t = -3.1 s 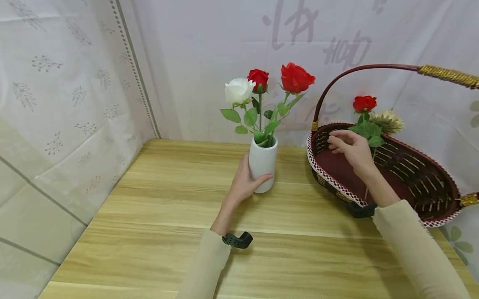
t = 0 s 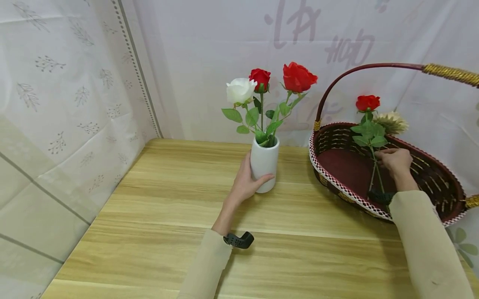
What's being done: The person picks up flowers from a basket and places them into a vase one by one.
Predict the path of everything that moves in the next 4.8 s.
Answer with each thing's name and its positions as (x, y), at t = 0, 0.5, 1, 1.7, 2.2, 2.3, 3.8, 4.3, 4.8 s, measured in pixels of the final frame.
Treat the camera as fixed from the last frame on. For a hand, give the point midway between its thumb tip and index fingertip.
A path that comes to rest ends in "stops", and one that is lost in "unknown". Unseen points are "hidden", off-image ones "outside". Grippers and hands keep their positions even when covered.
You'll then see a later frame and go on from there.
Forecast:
pale yellow sunflower: (383, 138) (386, 137) (394, 137) (395, 130) (391, 124) (392, 123) (382, 129) (366, 135) (346, 134)
right hand: (373, 153) (377, 152) (382, 146) (385, 135) (382, 128) (384, 126) (369, 132) (355, 137) (337, 140)

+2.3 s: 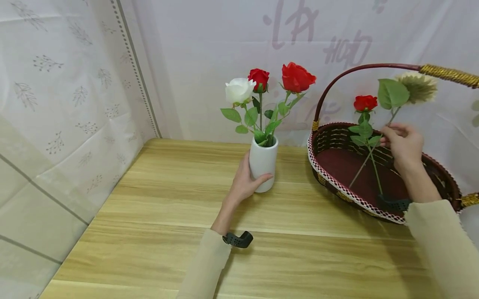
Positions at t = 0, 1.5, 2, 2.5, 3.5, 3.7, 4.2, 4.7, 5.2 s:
pale yellow sunflower: (390, 122) (378, 127) (363, 133) (345, 131) (348, 110) (349, 103) (361, 93) (362, 92) (351, 93)
right hand: (382, 126) (367, 132) (353, 137) (336, 140) (340, 116) (342, 109) (351, 98) (353, 94) (341, 97)

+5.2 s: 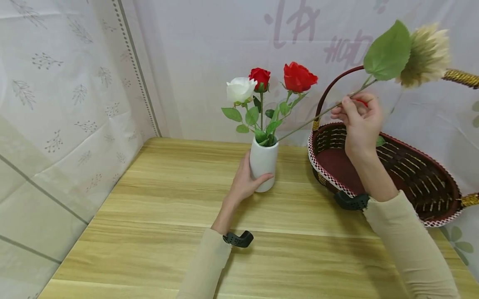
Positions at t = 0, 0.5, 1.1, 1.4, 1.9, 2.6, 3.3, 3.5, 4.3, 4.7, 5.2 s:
pale yellow sunflower: (357, 92) (338, 99) (326, 105) (321, 104) (309, 104) (297, 114) (293, 117) stops
right hand: (343, 97) (325, 103) (313, 109) (310, 107) (300, 108) (285, 122) (279, 128) (278, 130) (276, 134) (276, 135) (280, 137)

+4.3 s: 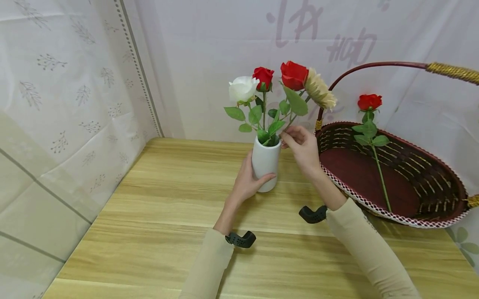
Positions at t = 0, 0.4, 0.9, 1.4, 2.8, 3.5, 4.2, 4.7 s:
right hand: (278, 133) (279, 135) (283, 137) (294, 140) (373, 117) (390, 129) (382, 144) (375, 150)

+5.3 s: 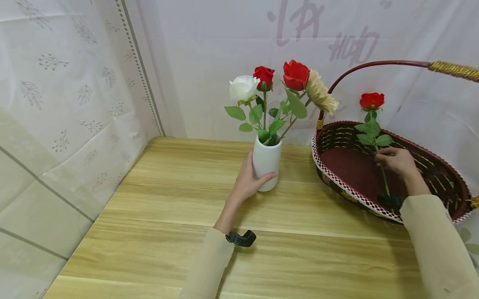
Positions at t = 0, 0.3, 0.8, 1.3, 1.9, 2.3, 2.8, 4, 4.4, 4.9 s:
long-stemmed red rose: (375, 141) (376, 140) (381, 138) (392, 134) (399, 122) (401, 117) (388, 120) (353, 135) (341, 142) (338, 139)
right hand: (373, 153) (374, 151) (379, 150) (385, 139) (390, 125) (393, 119) (379, 122) (343, 142) (332, 149) (329, 146)

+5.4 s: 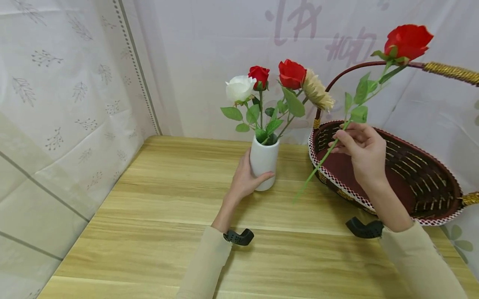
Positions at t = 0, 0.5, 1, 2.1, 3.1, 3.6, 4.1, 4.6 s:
long-stemmed red rose: (347, 124) (360, 108) (365, 100) (361, 93) (339, 106) (333, 112) (328, 113) (319, 115)
right hand: (337, 131) (347, 114) (353, 103) (347, 93) (322, 108) (318, 113) (311, 115) (301, 120)

